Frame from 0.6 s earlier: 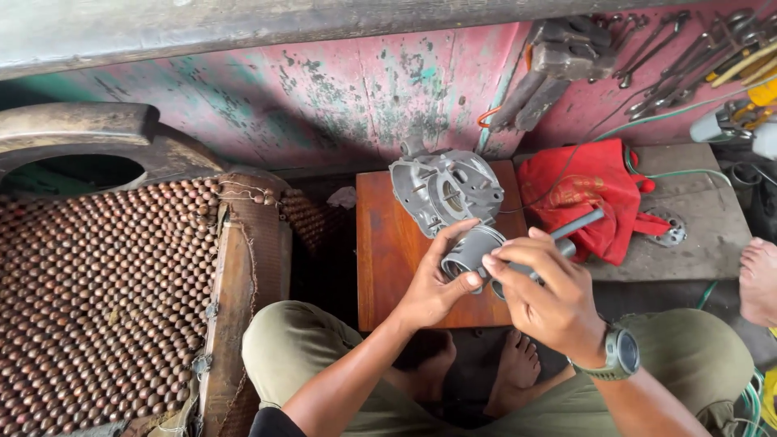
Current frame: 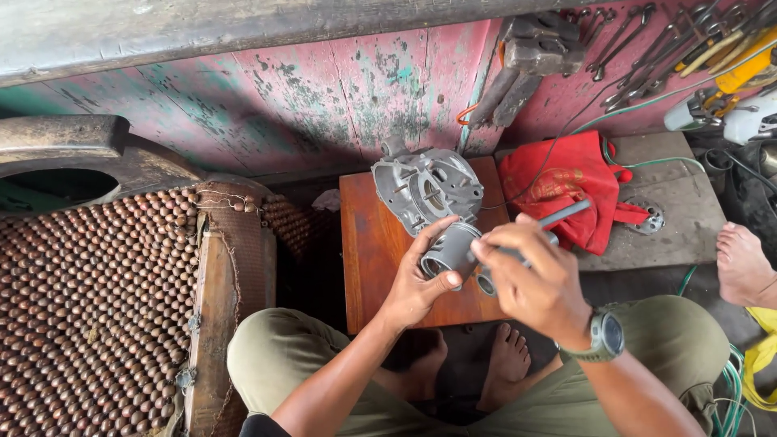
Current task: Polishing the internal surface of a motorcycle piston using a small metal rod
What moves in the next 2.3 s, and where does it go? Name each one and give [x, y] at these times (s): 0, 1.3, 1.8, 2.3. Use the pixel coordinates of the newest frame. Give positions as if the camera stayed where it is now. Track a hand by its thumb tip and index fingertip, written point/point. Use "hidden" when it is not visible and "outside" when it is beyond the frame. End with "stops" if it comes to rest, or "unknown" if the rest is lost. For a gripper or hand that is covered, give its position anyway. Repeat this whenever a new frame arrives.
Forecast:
small gray metal rod: [539, 226] [527, 236] [531, 235] [536, 228]
left hand: [457, 276]/[447, 214] [464, 279]/[447, 211] [461, 279]/[445, 210] [471, 291]/[457, 218]
right hand: [489, 250]/[479, 252] [481, 265]/[464, 265] [483, 263]/[468, 264] [494, 248]/[481, 247]

